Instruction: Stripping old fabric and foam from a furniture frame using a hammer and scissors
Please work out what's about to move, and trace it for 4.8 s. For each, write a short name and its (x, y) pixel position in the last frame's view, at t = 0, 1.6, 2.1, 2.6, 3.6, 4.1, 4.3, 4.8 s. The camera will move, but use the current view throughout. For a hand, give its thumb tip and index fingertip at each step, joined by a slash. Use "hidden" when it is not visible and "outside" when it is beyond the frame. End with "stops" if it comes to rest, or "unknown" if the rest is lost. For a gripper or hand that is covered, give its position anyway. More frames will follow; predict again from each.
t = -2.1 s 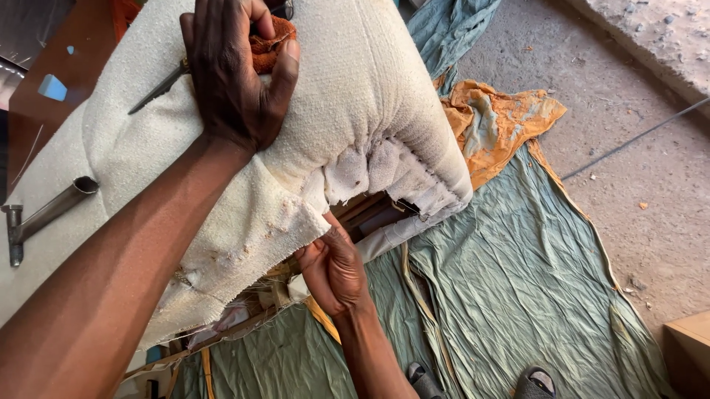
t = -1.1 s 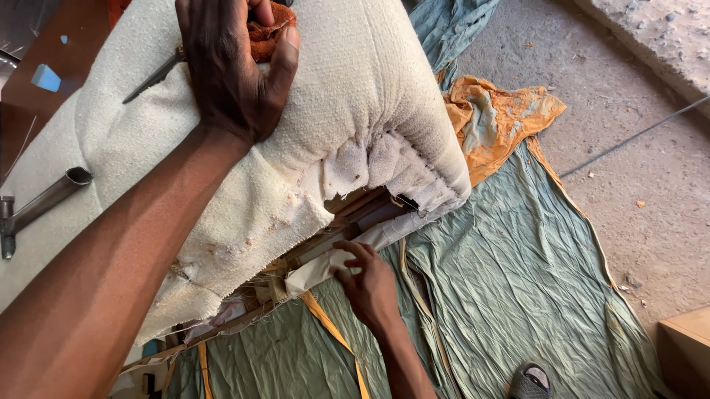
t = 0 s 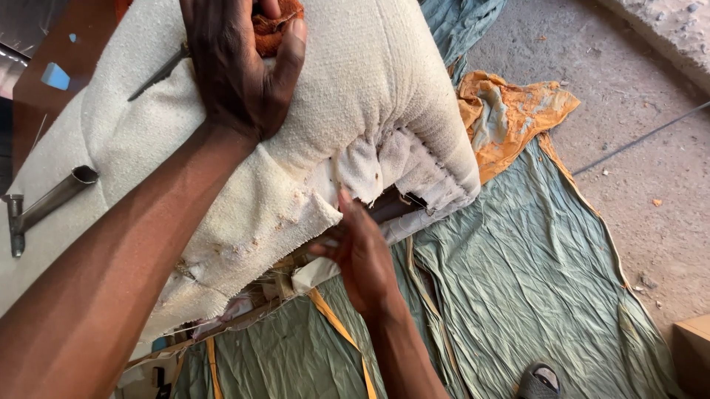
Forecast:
cream upholstery fabric: (305, 166) (303, 179) (300, 170) (299, 172) (300, 170) (292, 168) (289, 171) (269, 178)
right hand: (343, 199)/(324, 195) (328, 174)/(354, 195) (367, 215)/(340, 222) (386, 185)/(383, 186) (347, 148)/(323, 146) (324, 177)/(351, 220) (321, 179)/(326, 224) (336, 183)/(331, 211)

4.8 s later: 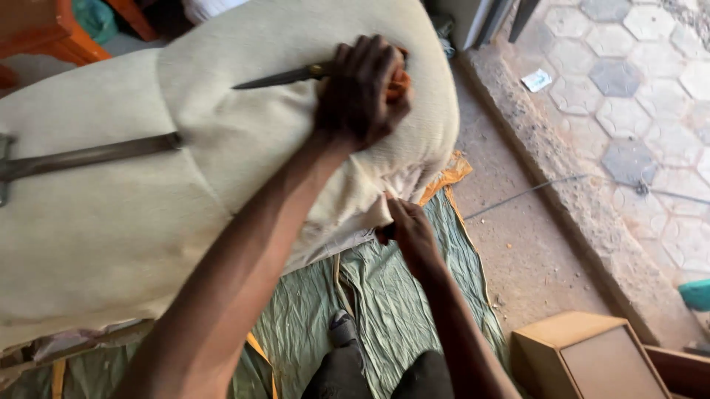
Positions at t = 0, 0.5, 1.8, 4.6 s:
metal hammer: (83, 156) (83, 156) (102, 173) (363, 187)
cream upholstery fabric: (338, 183) (313, 178) (301, 180) (338, 209)
left hand: (404, 89)/(394, 70) (377, 242)/(387, 263) (449, 157)/(413, 171) (458, 202)/(403, 213)
right hand: (385, 196)/(375, 216) (397, 195)/(426, 220) (124, 178)/(128, 162) (387, 156)/(360, 161)

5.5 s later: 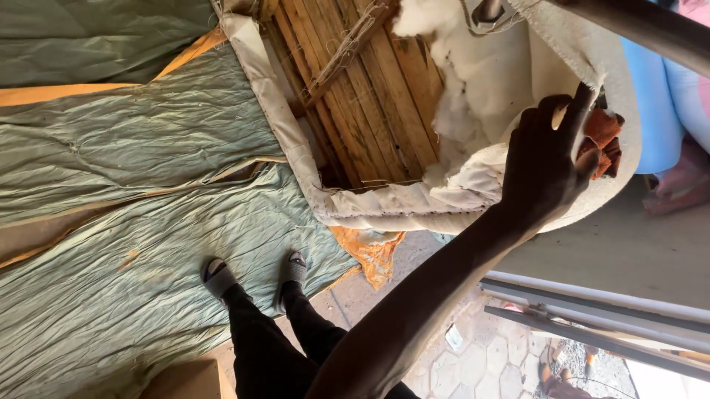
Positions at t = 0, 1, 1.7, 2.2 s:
cream upholstery fabric: (571, 55) (550, 86) (521, 96) (526, 91)
left hand: (589, 147)/(590, 83) (513, 161)/(506, 133) (487, 166)/(477, 170) (500, 158)/(481, 183)

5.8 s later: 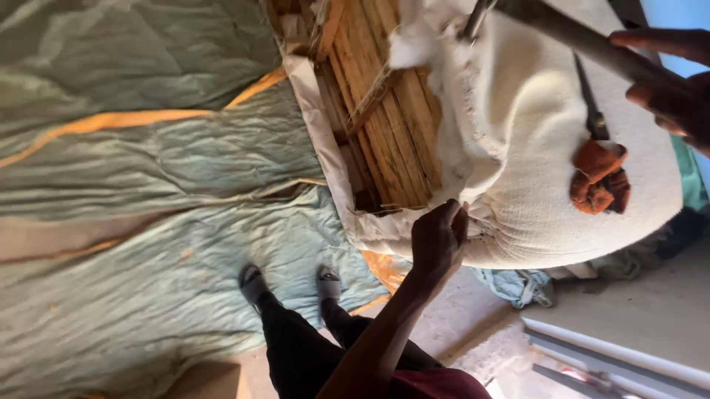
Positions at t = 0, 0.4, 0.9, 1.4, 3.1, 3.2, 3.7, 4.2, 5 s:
metal hammer: hidden (633, 110) (609, 133) stops
cream upholstery fabric: (521, 139) (511, 124) (484, 106) (487, 107) (493, 164) (488, 162) (505, 190) (495, 171) (443, 142)
left hand: (466, 207)/(453, 229) (472, 205)/(459, 189) (468, 187)/(429, 197) (461, 199)/(422, 197) unknown

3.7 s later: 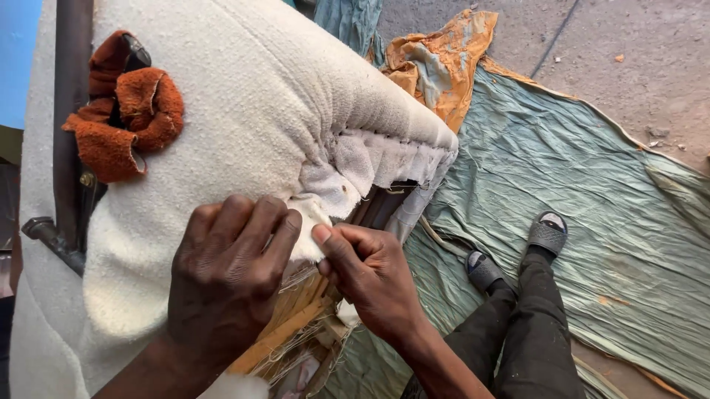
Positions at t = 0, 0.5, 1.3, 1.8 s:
cream upholstery fabric: (238, 183) (232, 215) (267, 294) (274, 300)
left hand: (286, 225)/(285, 225) (288, 281)/(312, 252) (258, 119)/(202, 83) unknown
right hand: (315, 232)/(327, 278) (297, 221)/(333, 245) (290, 206)/(265, 193) (298, 245)/(278, 247)

